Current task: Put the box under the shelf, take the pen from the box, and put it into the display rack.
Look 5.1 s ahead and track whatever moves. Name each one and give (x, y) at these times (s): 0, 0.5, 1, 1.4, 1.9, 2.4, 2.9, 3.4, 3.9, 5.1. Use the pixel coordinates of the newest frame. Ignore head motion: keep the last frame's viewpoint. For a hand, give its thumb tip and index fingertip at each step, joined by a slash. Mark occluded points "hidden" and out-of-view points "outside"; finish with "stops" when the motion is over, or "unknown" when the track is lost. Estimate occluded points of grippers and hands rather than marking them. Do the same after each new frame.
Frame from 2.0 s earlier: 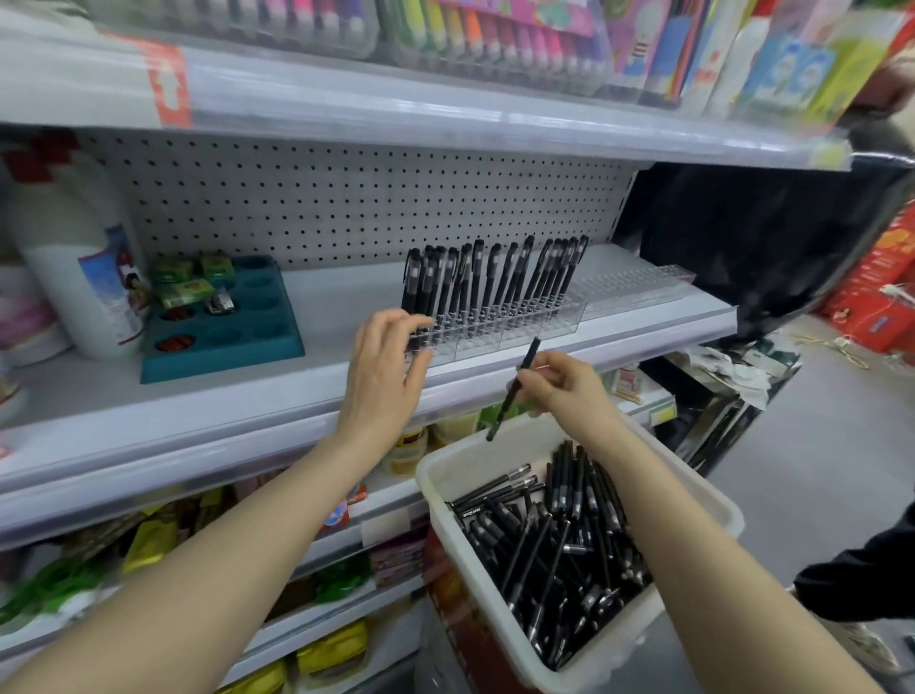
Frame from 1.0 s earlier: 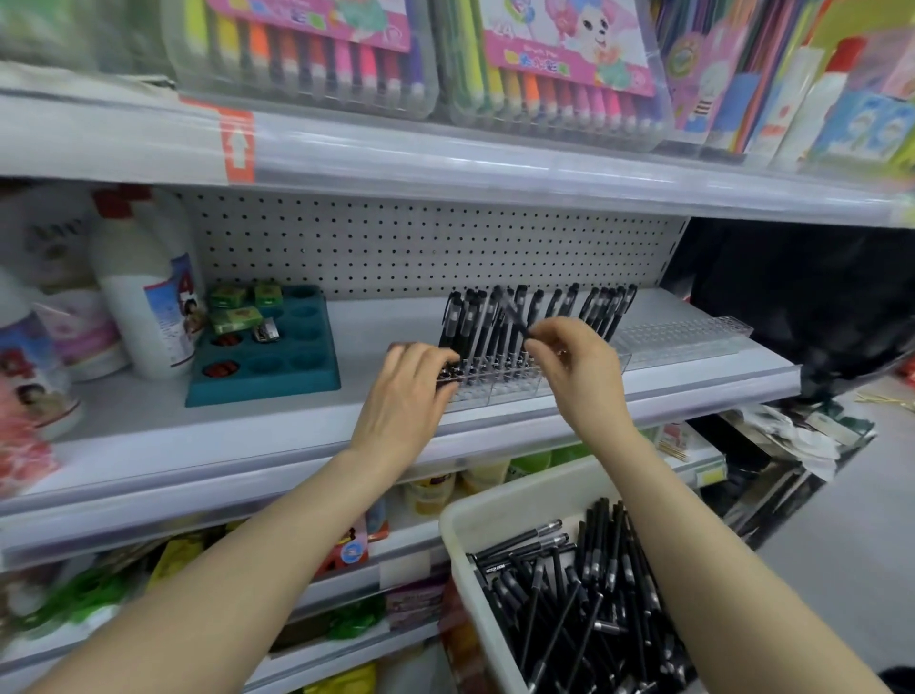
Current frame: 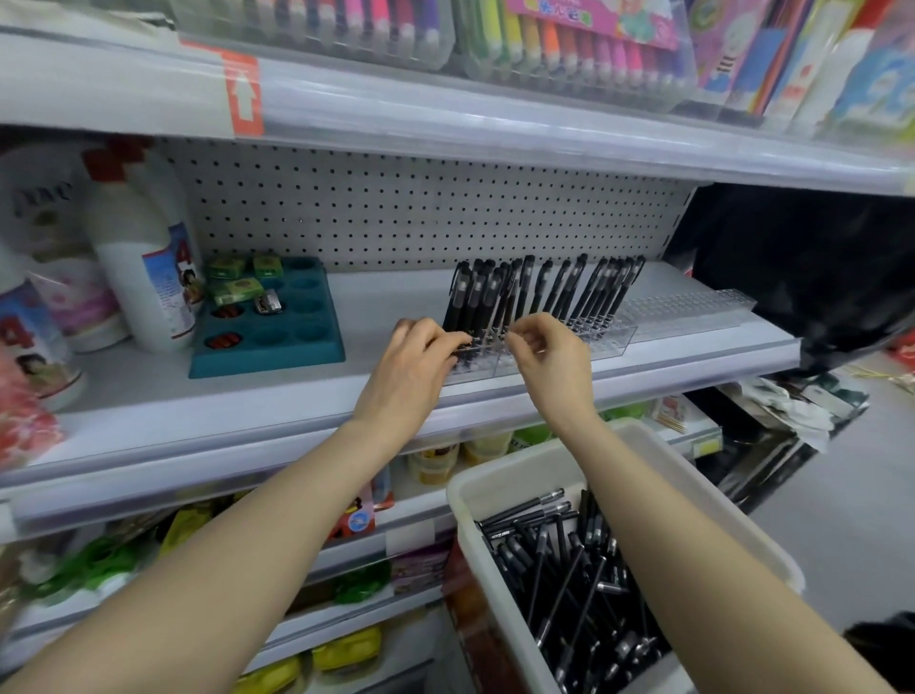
black pen: hidden hidden (549, 454) (530, 296) (503, 291) (490, 299) (488, 296) (488, 296) (488, 296) hidden
black pen: hidden hidden hidden hidden hidden hidden hidden hidden (554, 516) (511, 300)
left hand: (450, 361)/(460, 336) (448, 360)/(461, 342) (461, 357)/(463, 338) (460, 359)/(462, 343) (458, 361)/(463, 340) (459, 361)/(464, 341) (459, 366)/(477, 340) (470, 367)/(481, 336) (462, 369)/(480, 338) (462, 365)/(476, 337)
right hand: (512, 333)/(511, 333) (526, 542)/(549, 528) (553, 412)/(552, 397) (548, 257)/(560, 243) (509, 261)/(518, 245) (510, 321)/(497, 316) (544, 342)/(542, 341) (534, 475)/(539, 480) (536, 489)/(544, 486) (516, 286)/(513, 292)

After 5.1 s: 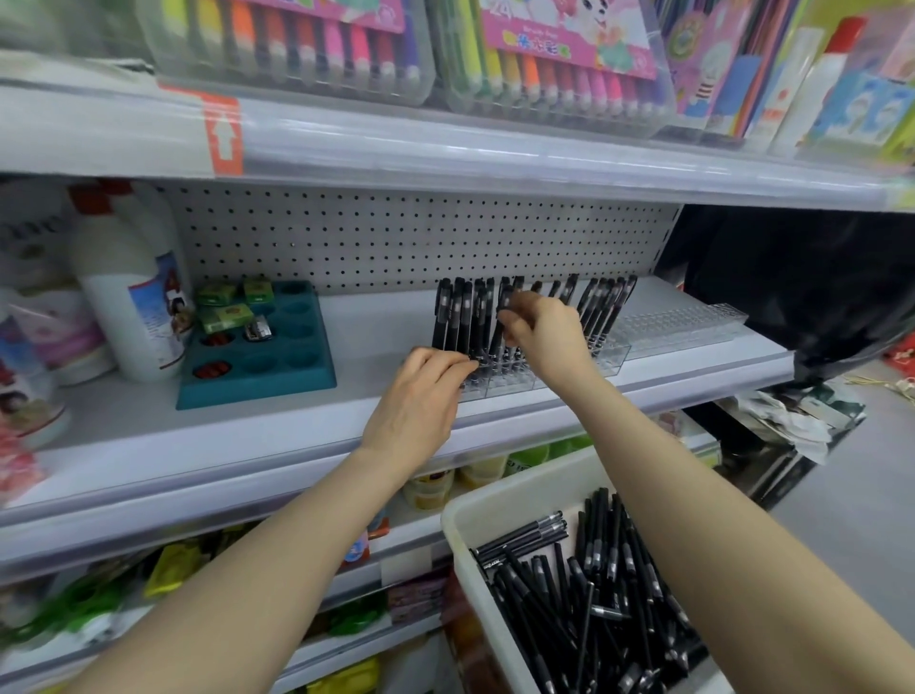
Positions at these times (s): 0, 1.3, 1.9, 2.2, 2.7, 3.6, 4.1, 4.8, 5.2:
black pen: hidden (517, 532) (509, 517) (548, 416) (532, 307) (515, 321) stops
black pen: hidden hidden hidden (510, 541) (510, 541) (510, 541) (512, 541) (564, 456) (586, 297)
left hand: (455, 389)/(468, 360) (450, 391)/(469, 358) (449, 391)/(469, 359) (455, 385)/(474, 355) (455, 382)/(472, 354) (458, 379)/(471, 353) (457, 376)/(469, 354) (476, 380)/(482, 351) (482, 379)/(489, 353)
right hand: (506, 308)/(504, 314) (544, 534)/(554, 526) (521, 496)/(532, 503) (571, 390)/(570, 392) (553, 281)/(554, 276) (533, 322)/(534, 339) (530, 518)/(521, 519) (571, 449)/(570, 441) (587, 282)/(585, 281)

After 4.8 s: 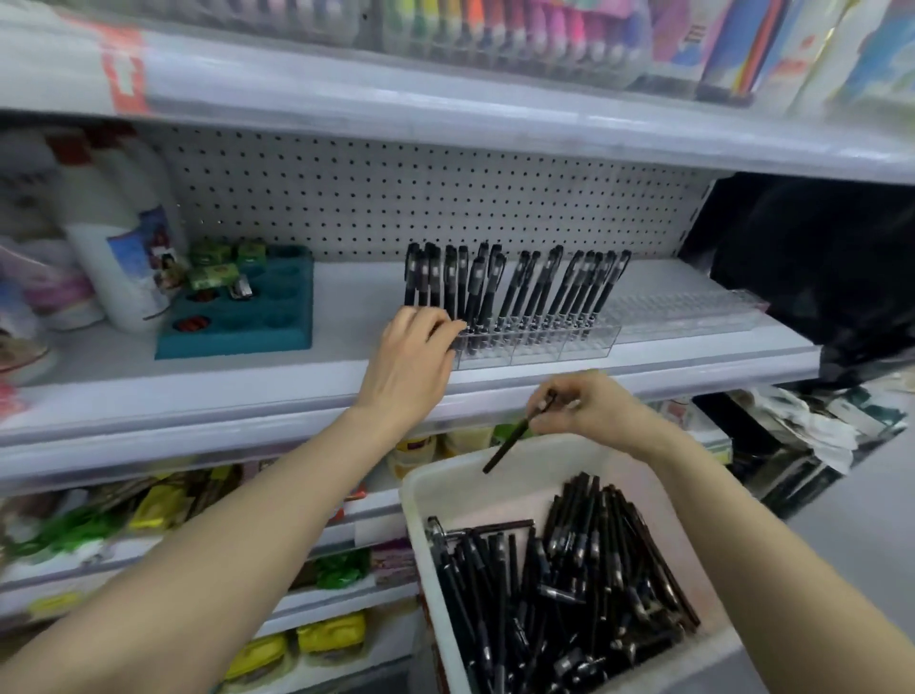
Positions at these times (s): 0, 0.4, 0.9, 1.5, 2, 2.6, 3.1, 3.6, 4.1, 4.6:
black pen: (519, 431) (555, 267) (514, 265) (501, 293) (499, 293) (499, 293) hidden hidden hidden hidden
black pen: (486, 529) (486, 529) (486, 529) (486, 529) (486, 529) (475, 527) (540, 385) (536, 274) (512, 291) (513, 293)
left hand: (445, 350)/(454, 321) (454, 350)/(463, 324) (456, 348)/(464, 324) (456, 348)/(466, 322) (453, 349)/(464, 323) (444, 365)/(463, 324) (470, 350)/(478, 323) (469, 354)/(478, 323) (466, 355)/(477, 323) (462, 357)/(476, 323)
right hand: (533, 426)/(534, 418) (562, 252)/(562, 251) (518, 246)/(516, 251) (503, 285)/(506, 294) (496, 396)/(510, 407) (493, 518)/(485, 516) (535, 383)/(536, 387) (538, 268)/(532, 272) (512, 296)/(514, 303) (498, 409)/(505, 417)

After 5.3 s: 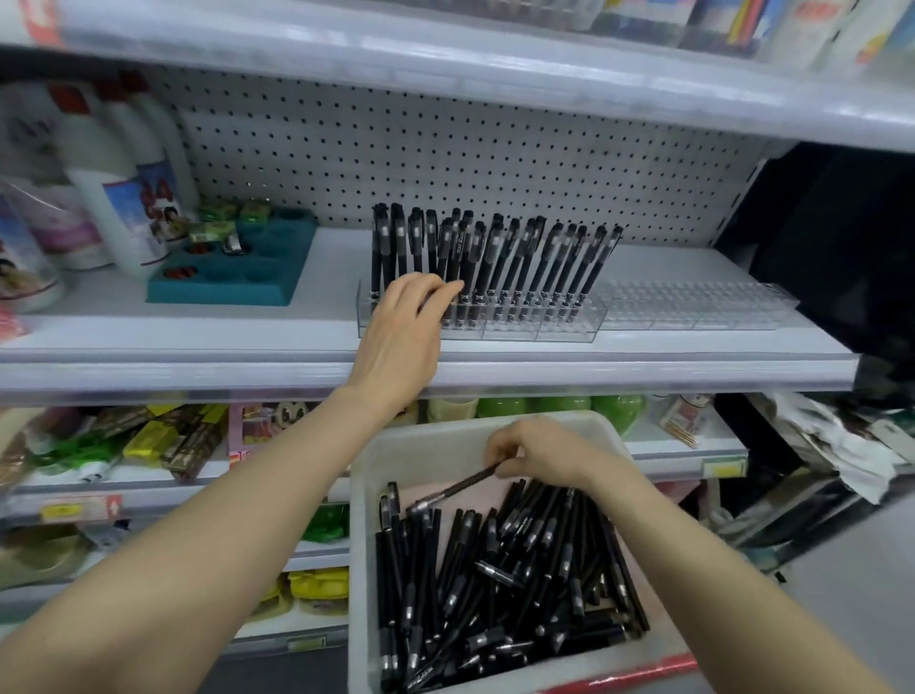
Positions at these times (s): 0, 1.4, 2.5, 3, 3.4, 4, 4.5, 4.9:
black pen: (457, 486) (505, 260) (500, 260) (500, 260) (500, 260) hidden hidden hidden
black pen: hidden hidden hidden (510, 511) (534, 395) (529, 251) (518, 262) (514, 265)
left hand: (429, 322)/(449, 282) (449, 333)/(463, 294) (435, 335)/(459, 292) (434, 337)/(458, 292) (441, 331)/(466, 288) stops
right hand: (498, 473)/(491, 466) (505, 263)/(507, 266) (540, 511)/(509, 505) (516, 511)/(505, 496) (528, 378)/(525, 379) (536, 237)/(535, 240) (518, 262)/(521, 262) (490, 384)/(517, 411)

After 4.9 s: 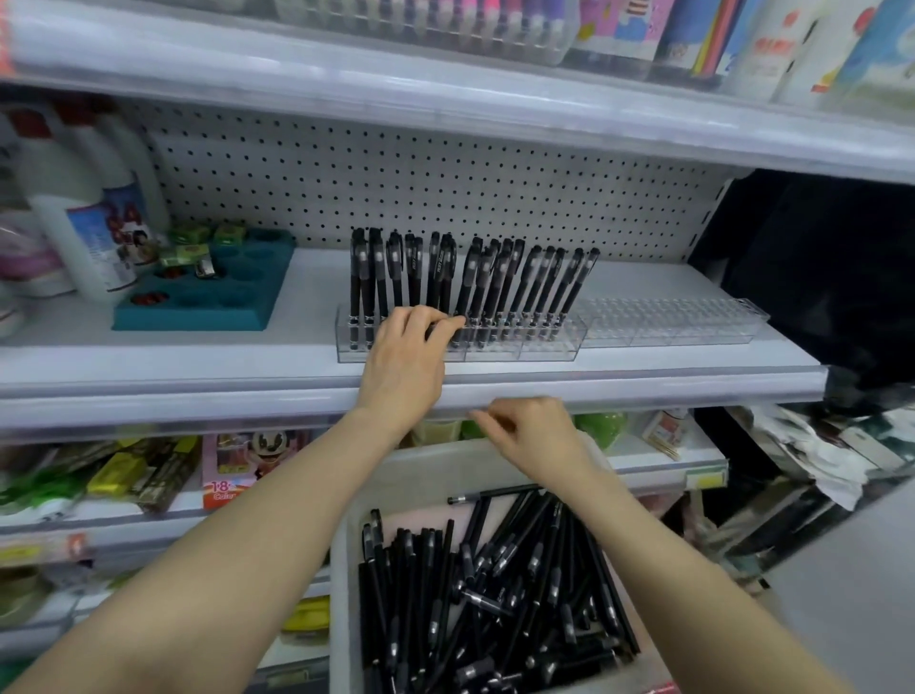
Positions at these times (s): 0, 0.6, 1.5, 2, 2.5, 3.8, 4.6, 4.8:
black pen: (493, 492) (483, 504) (526, 269) (508, 286) (510, 287) hidden hidden hidden
black pen: hidden hidden hidden hidden hidden (498, 452) (543, 258) (538, 260)
left hand: (424, 357)/(448, 317) (414, 365)/(449, 315) (425, 363)/(456, 315) (426, 364)/(455, 317) (423, 360)/(457, 310) (445, 344)/(457, 314) (463, 351)/(473, 316) (463, 352)/(474, 316)
right hand: (474, 408)/(501, 434) (502, 495)/(496, 490) (522, 273)/(526, 275) (510, 298)/(515, 299) (483, 466)/(477, 467) (521, 463)/(511, 453) (536, 270)/(538, 280) (534, 268)/(536, 273)

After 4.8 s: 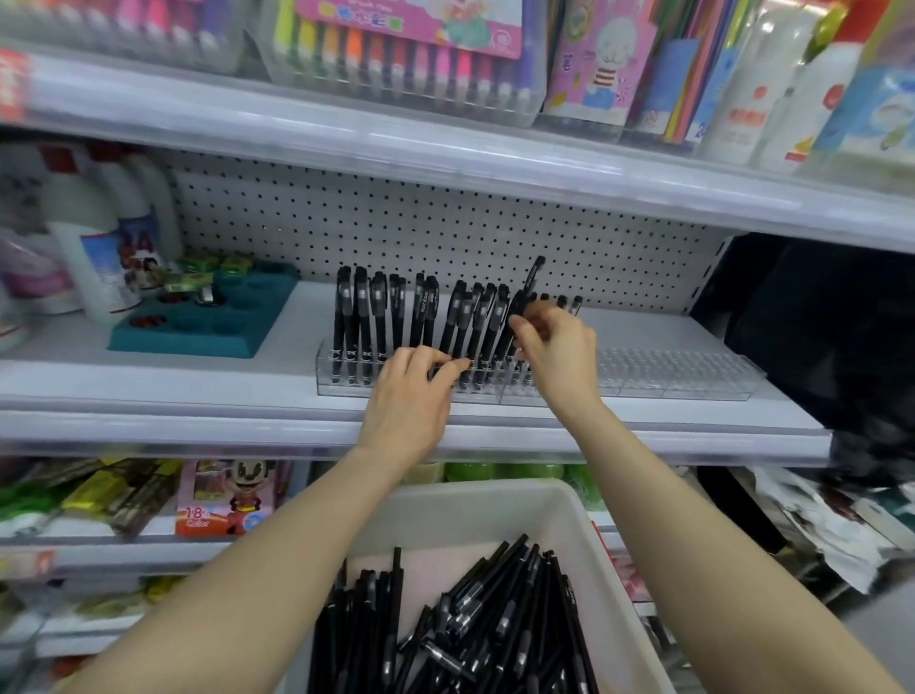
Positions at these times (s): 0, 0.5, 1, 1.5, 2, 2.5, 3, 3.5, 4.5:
black pen: (519, 305) (505, 333) (506, 328) (506, 328) hidden hidden hidden hidden hidden
black pen: hidden hidden hidden (475, 580) (541, 358) (528, 324) (524, 329) (535, 333) (522, 328)
right hand: (516, 313)/(519, 317) (501, 348)/(509, 352) (461, 488)/(462, 484) (486, 580)/(476, 568) (548, 338)/(547, 339) (536, 317)/(535, 316) (530, 324)/(529, 324) (526, 355)/(526, 343) (461, 601)/(458, 588)

